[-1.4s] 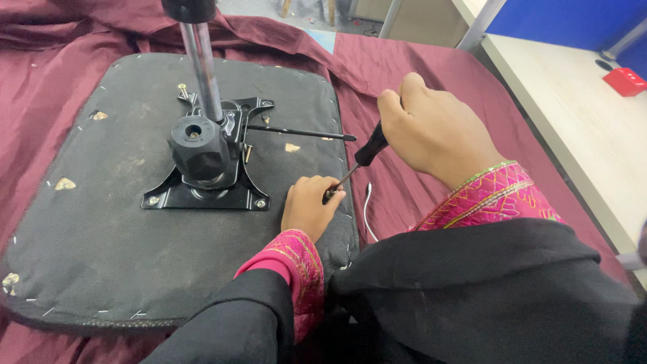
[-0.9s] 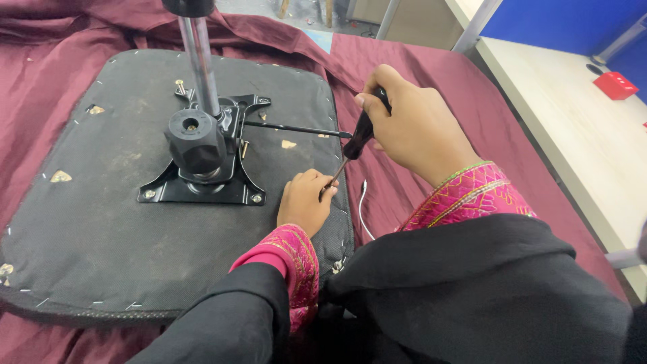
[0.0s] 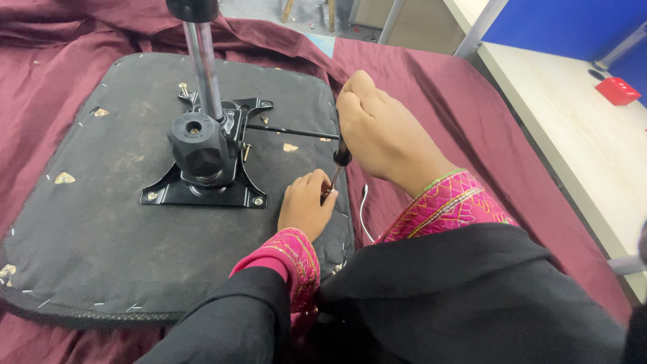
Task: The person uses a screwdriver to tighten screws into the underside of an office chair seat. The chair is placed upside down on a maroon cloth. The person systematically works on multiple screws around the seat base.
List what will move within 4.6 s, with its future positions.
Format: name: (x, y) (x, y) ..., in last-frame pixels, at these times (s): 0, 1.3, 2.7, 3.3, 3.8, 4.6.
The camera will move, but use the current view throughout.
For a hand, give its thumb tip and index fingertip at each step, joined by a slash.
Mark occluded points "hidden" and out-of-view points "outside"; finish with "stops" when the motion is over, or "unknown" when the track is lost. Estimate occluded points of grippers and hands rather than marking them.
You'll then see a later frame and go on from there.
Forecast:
black-handled screwdriver: (343, 154) (346, 141) (347, 148) (352, 148) (349, 149) (342, 150)
right hand: (341, 111)/(344, 109) (347, 100)/(353, 95) (345, 110)/(362, 123) (349, 97)/(357, 101) (359, 107)/(361, 105) (342, 100)/(337, 114)

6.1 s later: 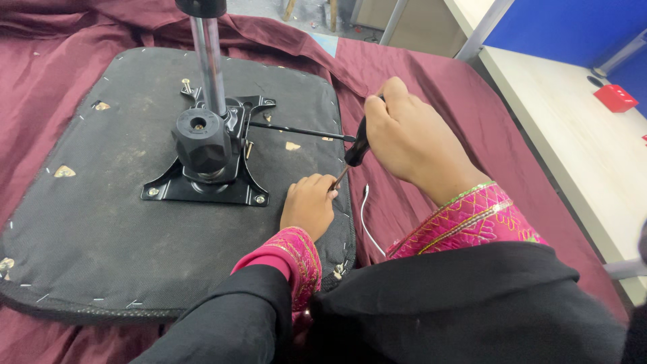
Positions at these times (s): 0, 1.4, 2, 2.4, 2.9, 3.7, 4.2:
right hand: (366, 116)/(376, 111) (356, 132)/(362, 121) (379, 118)/(377, 94) (385, 105)/(396, 133) (369, 110)/(366, 111) (376, 98)/(368, 104) (365, 120)/(373, 112)

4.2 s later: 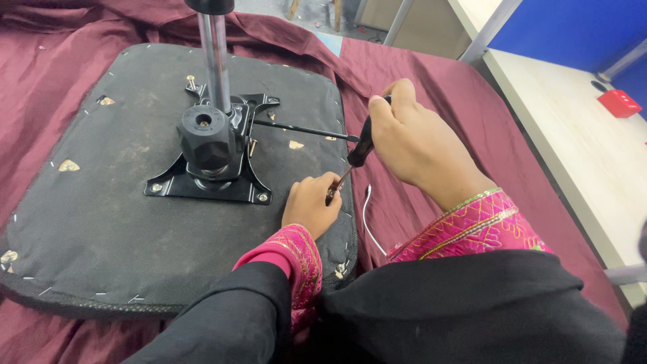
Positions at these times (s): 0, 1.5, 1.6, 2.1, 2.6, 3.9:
right hand: (372, 120)/(379, 111) (377, 124)/(382, 111) (370, 118)/(376, 98) (373, 118)/(375, 93) (360, 104)/(376, 120) (369, 105)/(385, 106)

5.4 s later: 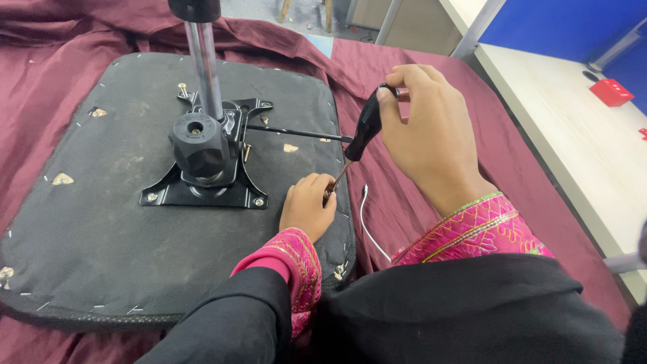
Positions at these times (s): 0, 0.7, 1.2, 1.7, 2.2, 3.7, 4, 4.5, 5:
black-handled screwdriver: (362, 136) (358, 138) (358, 137) (360, 136) (359, 137) (367, 142) (371, 141) (366, 138) (377, 138)
right hand: (379, 86)/(386, 76) (371, 101)/(382, 91) (370, 100)/(382, 83) (378, 97)/(381, 84) (375, 95)/(381, 82) (380, 106)/(393, 86) (390, 115)/(402, 90) (378, 109)/(383, 93) (389, 109)/(387, 94)

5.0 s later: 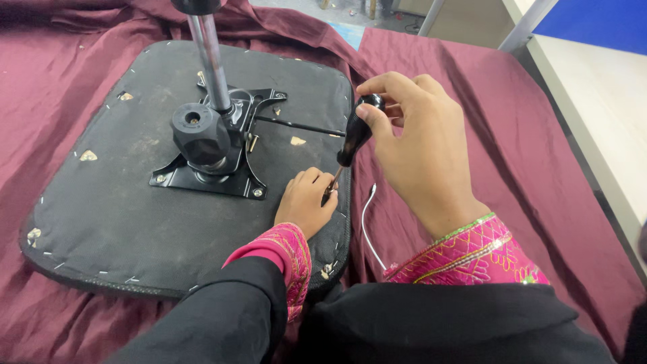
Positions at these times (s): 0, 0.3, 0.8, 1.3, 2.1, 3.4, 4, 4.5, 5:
black-handled screwdriver: (354, 140) (355, 143) (357, 131) (354, 137) (353, 139) (355, 143) (356, 141) (354, 143) (346, 157)
right hand: (367, 111)/(366, 94) (367, 107)/(369, 86) (381, 101)/(370, 75) (368, 110)/(370, 89) (364, 105)/(371, 87) (361, 114)/(382, 107) (365, 108)/(379, 96) (364, 115)/(366, 90) (340, 126)/(393, 144)

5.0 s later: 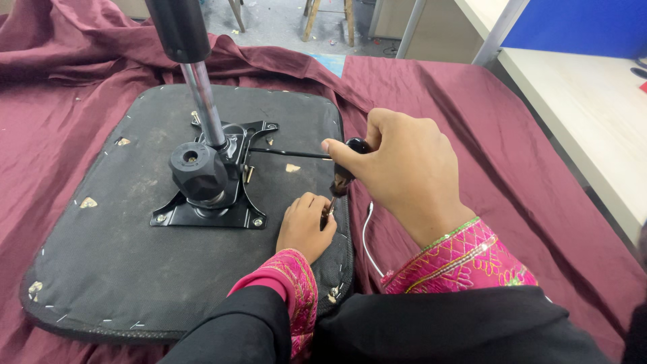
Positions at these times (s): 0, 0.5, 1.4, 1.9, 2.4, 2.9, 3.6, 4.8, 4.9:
black-handled screwdriver: (342, 179) (345, 173) (353, 166) (349, 167) (345, 175) (343, 171) (340, 170) (342, 173) (344, 166)
right hand: (332, 150)/(386, 162) (342, 146)/(357, 125) (366, 139)/(363, 119) (359, 136)/(365, 131) (349, 145)/(361, 139) (341, 145)/(368, 145) (336, 138)/(347, 122) (345, 138)/(352, 122) (349, 129)/(348, 116)

